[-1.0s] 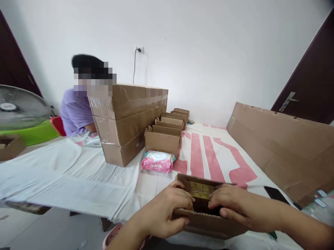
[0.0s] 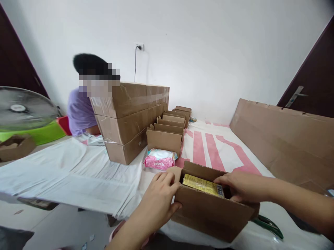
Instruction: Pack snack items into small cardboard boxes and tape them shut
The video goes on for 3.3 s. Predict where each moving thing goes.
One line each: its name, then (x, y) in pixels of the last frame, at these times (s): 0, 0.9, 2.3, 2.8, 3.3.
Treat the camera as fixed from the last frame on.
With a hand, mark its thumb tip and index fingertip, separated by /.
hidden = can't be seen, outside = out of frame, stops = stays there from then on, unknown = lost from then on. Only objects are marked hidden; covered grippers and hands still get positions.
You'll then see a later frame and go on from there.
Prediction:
small open cardboard box: (214, 205) (199, 185) (200, 187) (184, 181) (170, 176)
yellow snack box: (206, 175) (210, 148) (260, 149) (216, 179) (183, 202)
left hand: (178, 207)/(179, 193) (176, 187)/(176, 173) (160, 125)/(160, 124) unknown

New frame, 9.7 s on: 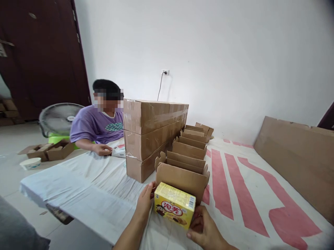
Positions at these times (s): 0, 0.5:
small open cardboard box: (182, 178) (170, 174)
left hand: (153, 181)/(158, 183) (152, 180)/(151, 174)
right hand: (189, 235)/(192, 214) (184, 227)/(186, 192)

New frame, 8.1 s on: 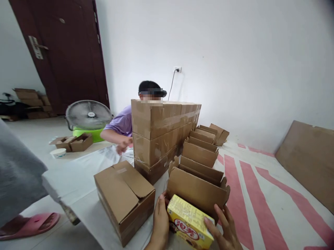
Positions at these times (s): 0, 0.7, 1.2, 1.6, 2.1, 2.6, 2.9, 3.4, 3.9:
small open cardboard box: (197, 187) (189, 176) stops
yellow snack box: (190, 222) (180, 197) (181, 201) stops
small closed cardboard box: (125, 198) (125, 198) (125, 198) (125, 198) (127, 202) outside outside outside outside
left hand: (163, 192)/(169, 190) (182, 218)/(179, 200) unknown
right hand: (206, 245)/(206, 221) (196, 210)/(198, 192) outside/(135, 197) (154, 221)/(147, 207) outside/(134, 202) outside outside outside outside

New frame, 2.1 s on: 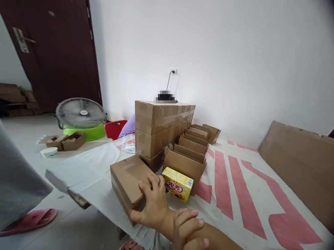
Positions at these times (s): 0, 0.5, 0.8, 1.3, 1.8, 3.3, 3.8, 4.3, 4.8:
small closed cardboard box: (134, 184) (204, 230) (222, 240) (223, 237) (223, 237) (220, 245) (220, 243) stops
dark utility knife: hidden hidden hidden outside outside (213, 206) (226, 213) (225, 210) (239, 221)
right hand: (126, 221)/(139, 184) outside/(221, 232) outside/(242, 238) outside outside (213, 216)/(203, 203) (228, 222)/(215, 212) (229, 214)/(216, 208) (239, 228)/(226, 220)

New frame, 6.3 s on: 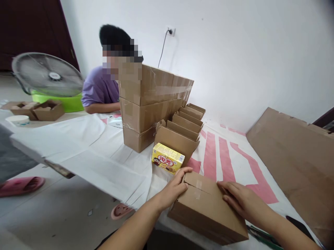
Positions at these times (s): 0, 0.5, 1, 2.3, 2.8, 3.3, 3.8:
right hand: (224, 196)/(217, 186) (220, 197)/(214, 186) (218, 197)/(211, 185) (204, 180)/(202, 181) (207, 179)/(206, 181) (206, 179)/(203, 180) (206, 180)/(207, 175)

